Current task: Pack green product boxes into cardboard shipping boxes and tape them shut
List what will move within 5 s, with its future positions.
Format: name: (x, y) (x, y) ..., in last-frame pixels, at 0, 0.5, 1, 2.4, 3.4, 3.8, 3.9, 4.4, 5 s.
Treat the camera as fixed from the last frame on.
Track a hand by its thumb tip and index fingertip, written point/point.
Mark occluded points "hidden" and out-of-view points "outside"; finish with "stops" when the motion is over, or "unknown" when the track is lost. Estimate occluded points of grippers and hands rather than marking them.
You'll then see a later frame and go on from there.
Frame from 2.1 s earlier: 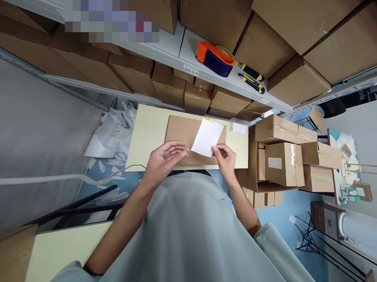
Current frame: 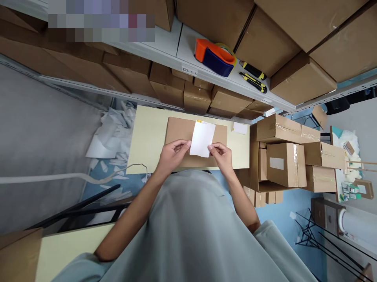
left hand: (192, 143)/(191, 147) (191, 145)/(188, 149) (191, 146)/(190, 150) (190, 155)/(186, 149) (191, 155)/(186, 149) (197, 136)/(188, 145) (196, 133)/(189, 144) (199, 156)/(191, 149) (194, 140)/(193, 145)
right hand: (209, 146)/(209, 150) (204, 144)/(204, 148) (204, 145)/(203, 149) (201, 156)/(206, 154) (202, 156)/(208, 155) (202, 134)/(203, 150) (204, 132)/(202, 149) (196, 152)/(204, 154) (209, 152)/(207, 159)

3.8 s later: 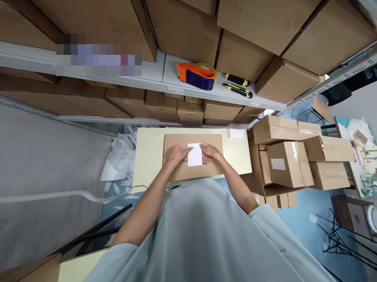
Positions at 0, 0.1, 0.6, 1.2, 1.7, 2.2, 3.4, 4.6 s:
left hand: (194, 148)/(186, 158) (193, 145)/(187, 156) (198, 167)/(190, 161) (188, 153)/(189, 157) (185, 182)/(185, 186) (186, 174)/(189, 180) (171, 166)/(171, 164) (169, 162)/(159, 154)
right hand: (199, 145)/(201, 160) (200, 143)/(200, 160) (194, 163)/(203, 164) (206, 161)/(205, 168) (203, 168)/(205, 171) (185, 180)/(184, 173) (217, 159)/(215, 159) (212, 161)/(222, 152)

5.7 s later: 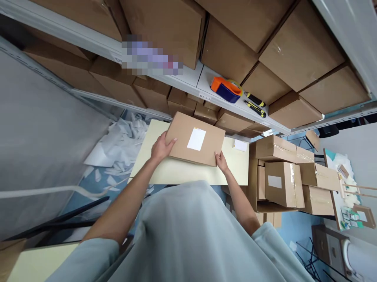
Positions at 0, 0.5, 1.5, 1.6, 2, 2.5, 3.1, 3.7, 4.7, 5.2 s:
brown cardboard shipping box: (195, 139) (194, 146) (193, 144) stops
orange and blue tape dispenser: (227, 89) (227, 89) (227, 89) (227, 89) (224, 91) (220, 87) (225, 160) (208, 188) (199, 219) (213, 204)
left hand: (175, 138)/(167, 131) (184, 130)/(174, 122) (175, 154)/(173, 142) (175, 151)/(173, 138) (191, 120)/(193, 109) (208, 137)/(211, 129) (225, 172)/(220, 167) (190, 201)/(190, 185) (158, 261)/(163, 264) (161, 204)/(164, 203)
right hand: (215, 152)/(215, 150) (199, 166)/(204, 167) (210, 167)/(214, 167) (212, 163)/(216, 161) (226, 101)/(230, 93) (224, 97)/(225, 90) (226, 169)/(223, 164) (205, 201)/(205, 191) (198, 231)/(200, 229) (212, 214)/(216, 208)

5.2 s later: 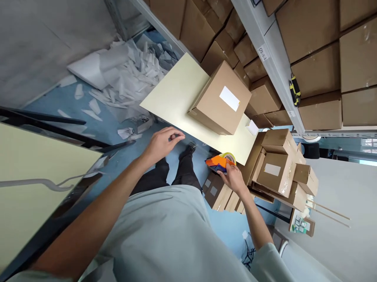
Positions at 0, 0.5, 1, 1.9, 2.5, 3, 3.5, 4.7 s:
white label with yellow corner: (230, 99) (230, 99) (230, 99) (230, 99) (229, 98) (229, 100) (228, 102) (227, 107)
orange and blue tape dispenser: (220, 163) (220, 144) (215, 141) (215, 139) (214, 141) (236, 143) (215, 140) (244, 149)
left hand: (182, 135)/(182, 137) (185, 117)/(186, 118) (184, 112)/(186, 113) (195, 114)/(185, 108) (200, 105)/(189, 98) unknown
right hand: (217, 171)/(222, 168) (216, 150)/(222, 147) (211, 146)/(216, 142) (210, 143)/(214, 144) (212, 148)/(215, 146) (236, 147)/(237, 147) (220, 147)/(218, 144) (244, 153)/(244, 152)

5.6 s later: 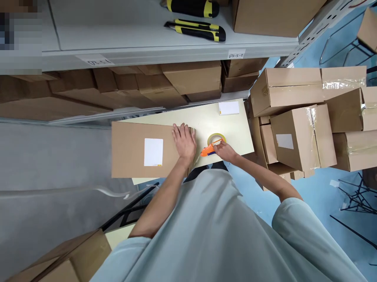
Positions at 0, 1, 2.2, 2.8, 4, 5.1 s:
white label with yellow corner: (153, 152) (154, 155) (130, 163) (130, 163) (156, 153) (161, 153)
brown cardboard shipping box: (151, 151) (155, 151) (127, 161) (127, 161) (157, 151) (158, 152)
orange and blue tape dispenser: (213, 146) (209, 130) (172, 73) outside (113, 16) (113, 16)
left hand: (192, 134)/(188, 125) (196, 153)/(197, 145) (176, 127)/(166, 108) (130, 58)/(104, 13) (197, 152)/(191, 141) (148, 129)/(134, 122)
right hand: (219, 150)/(215, 148) (216, 134)/(212, 130) (169, 87)/(181, 73) (100, 13)/(102, 6) (202, 149)/(203, 146) (206, 146)/(202, 150)

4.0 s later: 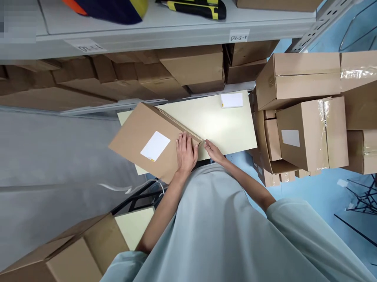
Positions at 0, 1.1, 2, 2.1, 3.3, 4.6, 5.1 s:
white label with yellow corner: (155, 146) (161, 145) (163, 155) (153, 163) hidden hidden hidden
brown cardboard shipping box: (156, 143) (158, 144) (159, 133) (146, 137) (156, 138) stops
left hand: (196, 146)/(191, 134) (146, 121)/(132, 113) (99, 131)/(97, 123) (105, 139)/(104, 130) unknown

